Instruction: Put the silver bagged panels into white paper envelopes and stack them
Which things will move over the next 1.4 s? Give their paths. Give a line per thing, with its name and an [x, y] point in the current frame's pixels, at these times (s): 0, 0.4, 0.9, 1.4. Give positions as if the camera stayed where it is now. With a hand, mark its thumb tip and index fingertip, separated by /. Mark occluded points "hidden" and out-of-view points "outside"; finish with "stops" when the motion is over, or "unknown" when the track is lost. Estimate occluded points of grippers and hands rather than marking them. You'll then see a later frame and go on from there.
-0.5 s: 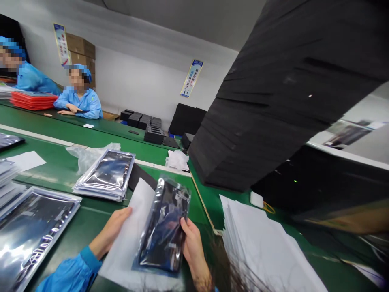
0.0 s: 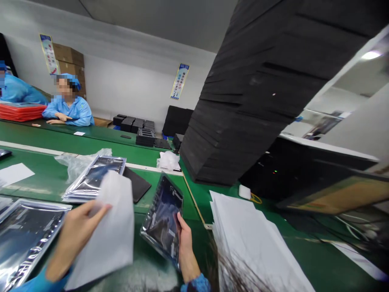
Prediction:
silver bagged panel: [163, 219] [164, 222] [165, 225] [146, 258]
white paper envelope: [109, 231] [105, 235] [112, 242] hidden
left hand: [106, 208]/[97, 218] [135, 217]/[131, 223] [134, 216]/[134, 223] unknown

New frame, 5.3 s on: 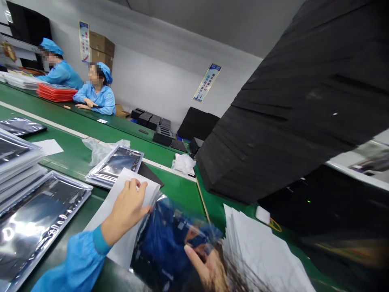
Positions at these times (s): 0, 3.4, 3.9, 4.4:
silver bagged panel: [170, 243] hidden [207, 220] [199, 222]
white paper envelope: [123, 217] [200, 172] [181, 184] [159, 208]
left hand: [144, 203]/[145, 188] [173, 214]/[170, 206] [174, 210]/[175, 211] [138, 186]/[137, 183]

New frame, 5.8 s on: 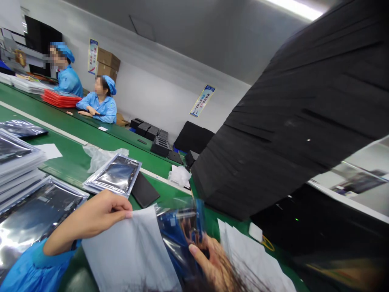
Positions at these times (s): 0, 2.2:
silver bagged panel: [181, 242] [190, 228]
white paper envelope: [131, 253] [183, 185]
left hand: [133, 210]/[127, 220] [157, 199]/[159, 201]
right hand: [191, 240]/[188, 228] [198, 218]/[191, 206]

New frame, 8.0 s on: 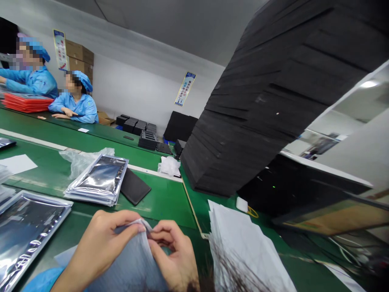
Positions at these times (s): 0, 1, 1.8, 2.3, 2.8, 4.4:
white paper envelope: [128, 266] [132, 269] [133, 260] [132, 264] [190, 202] [186, 196]
left hand: [141, 222]/[144, 226] [148, 234]/[155, 232] [145, 227]/[149, 234] [145, 226]/[145, 240] [127, 199]/[117, 178] [167, 224]/[171, 229]
right hand: [145, 243]/[150, 234] [144, 255]/[153, 268] [151, 227]/[155, 257] [148, 270]/[161, 272] [192, 212]/[193, 213] [190, 207]/[192, 200]

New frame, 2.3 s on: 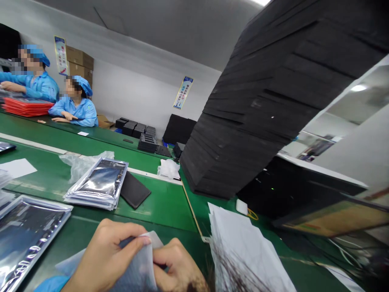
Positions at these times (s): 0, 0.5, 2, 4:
white paper envelope: [134, 268] [190, 205] [186, 199] [227, 228]
left hand: [146, 230]/[147, 244] [128, 202]/[118, 182] [168, 227]/[172, 233] [109, 213]/[110, 213]
right hand: [149, 275]/[163, 277] [192, 215]/[193, 216] [190, 210]/[192, 203] [157, 211]/[163, 217]

